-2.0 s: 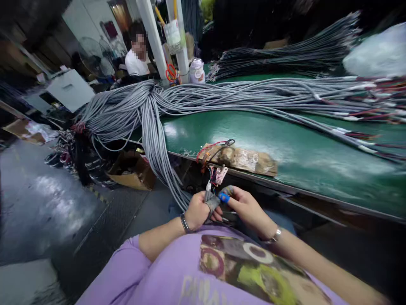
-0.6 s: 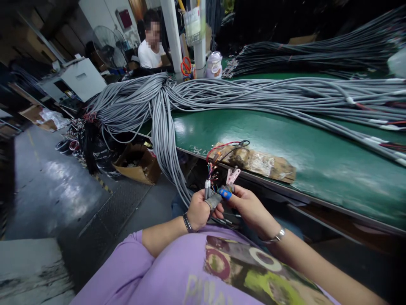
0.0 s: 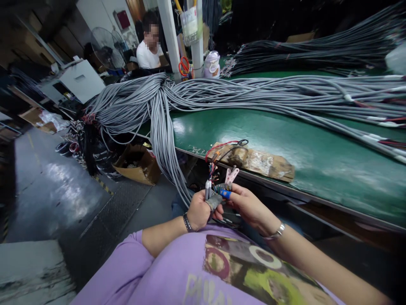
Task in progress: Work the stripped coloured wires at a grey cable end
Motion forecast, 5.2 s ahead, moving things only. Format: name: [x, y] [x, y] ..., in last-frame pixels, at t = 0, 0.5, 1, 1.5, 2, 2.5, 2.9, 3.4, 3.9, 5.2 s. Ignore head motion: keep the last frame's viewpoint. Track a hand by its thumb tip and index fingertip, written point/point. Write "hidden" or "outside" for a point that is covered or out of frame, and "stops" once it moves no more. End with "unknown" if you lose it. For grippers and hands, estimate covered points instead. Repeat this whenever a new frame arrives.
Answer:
bunch of grey cables with stripped coloured wire ends: [208, 190] [205, 188] [208, 186] [213, 183] [213, 186] [210, 186] [212, 186] [209, 190] stops
left hand: [222, 194]/[219, 202] [220, 191]/[216, 197] [224, 193]/[218, 196] [230, 191]/[227, 193] [229, 195]/[224, 197] [226, 192]/[220, 197] [229, 190]/[224, 196] [226, 193]/[220, 198] [224, 188]/[220, 194] [226, 192]/[221, 197]
right hand: [220, 191]/[219, 193] [221, 191]/[228, 198] [238, 172]/[228, 180] [234, 166]/[227, 175] [241, 165]/[228, 176] [234, 171]/[230, 180] [239, 165]/[225, 176] [239, 166]/[227, 174] [237, 171]/[228, 183] [241, 170]/[233, 181]

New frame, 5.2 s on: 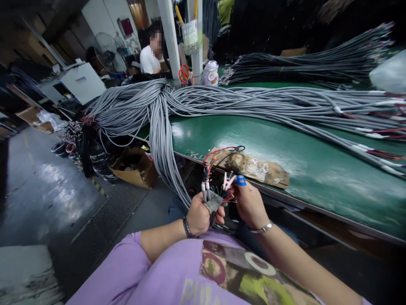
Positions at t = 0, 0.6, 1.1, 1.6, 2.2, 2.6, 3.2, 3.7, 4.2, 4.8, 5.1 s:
bunch of grey cables with stripped coloured wire ends: [206, 193] [209, 194] [211, 202] [206, 195] [209, 201] [199, 195] [199, 196] [205, 192] [211, 185] stops
left hand: [222, 197]/[218, 202] [225, 197]/[220, 204] [227, 207]/[222, 214] [223, 201]/[220, 207] [226, 206]/[222, 215] [213, 196]/[213, 202] [211, 195]/[211, 201] [223, 197]/[220, 207] [230, 194]/[226, 203] [229, 197]/[226, 203] [228, 197]/[225, 205]
right hand: [238, 176]/[230, 187] [240, 175]/[224, 183] [224, 202]/[228, 207] [229, 198]/[223, 201] [216, 197]/[218, 201] [214, 193]/[219, 199] [218, 201]/[223, 204] [237, 174]/[223, 185] [233, 172]/[228, 183] stops

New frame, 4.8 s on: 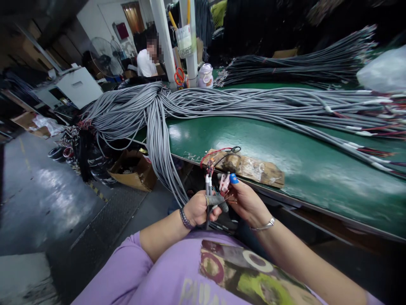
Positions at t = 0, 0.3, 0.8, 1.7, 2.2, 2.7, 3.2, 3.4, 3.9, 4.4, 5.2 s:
left hand: [226, 198]/[223, 204] [226, 198]/[223, 205] [229, 197]/[223, 205] [225, 203]/[221, 213] [222, 200]/[221, 208] [226, 198]/[222, 205] [226, 199]/[222, 205] [226, 198]/[224, 206] [229, 198]/[224, 207] [223, 199]/[222, 210] [227, 197]/[224, 205]

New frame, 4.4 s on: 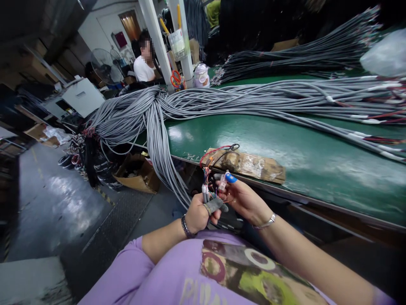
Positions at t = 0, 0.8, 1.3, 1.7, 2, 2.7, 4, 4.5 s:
left hand: [223, 198]/[223, 209] [226, 196]/[225, 204] [221, 199]/[219, 209] [222, 194]/[222, 204] [225, 193]/[222, 202] [220, 196]/[220, 205] [222, 201]/[217, 210] [219, 199]/[215, 208]
right hand: [226, 175]/[221, 179] [229, 171]/[221, 178] [228, 174]/[222, 180] [228, 172]/[220, 180] [227, 172]/[220, 180] [228, 176]/[220, 183] [223, 191]/[224, 197] [218, 201]/[223, 203]

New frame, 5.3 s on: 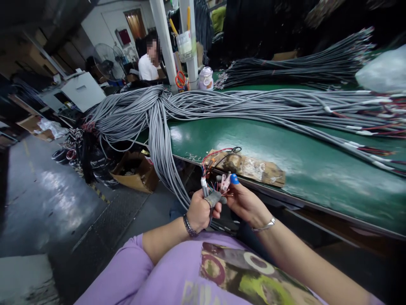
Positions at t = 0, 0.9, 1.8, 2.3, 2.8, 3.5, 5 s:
left hand: [221, 190]/[219, 198] [217, 192]/[216, 200] [215, 193]/[214, 201] [220, 189]/[218, 195] [222, 191]/[221, 198] [217, 195]/[216, 203] [216, 198]/[216, 207]
right hand: [230, 173]/[222, 185] [231, 176]/[225, 184] [234, 173]/[222, 181] [231, 172]/[223, 180] [231, 172]/[222, 180] [236, 177]/[225, 187] [219, 198]/[220, 202]

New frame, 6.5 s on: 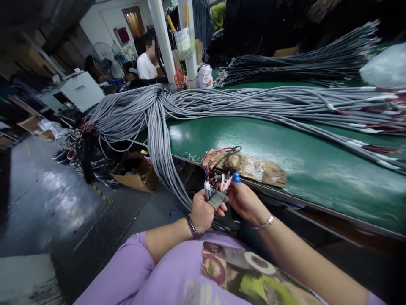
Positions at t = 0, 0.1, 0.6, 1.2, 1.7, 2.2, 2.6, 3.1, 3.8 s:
bunch of grey cables with stripped coloured wire ends: [208, 191] [208, 192] [201, 198] [210, 203] [202, 198] [205, 196] [207, 197] [210, 195] [197, 194]
left hand: [224, 192]/[223, 198] [224, 193]/[223, 199] [218, 196]/[217, 202] [224, 207]/[219, 211] [216, 196]/[215, 203] [219, 196]/[218, 199] [220, 198]/[218, 202] [222, 198]/[219, 202] [210, 194]/[209, 200]
right hand: [235, 174]/[222, 186] [233, 172]/[220, 182] [237, 175]/[221, 185] [217, 200]/[219, 201] [220, 195]/[222, 201] [231, 174]/[221, 180] [231, 174]/[222, 180] [232, 174]/[221, 181] [232, 182]/[220, 190]

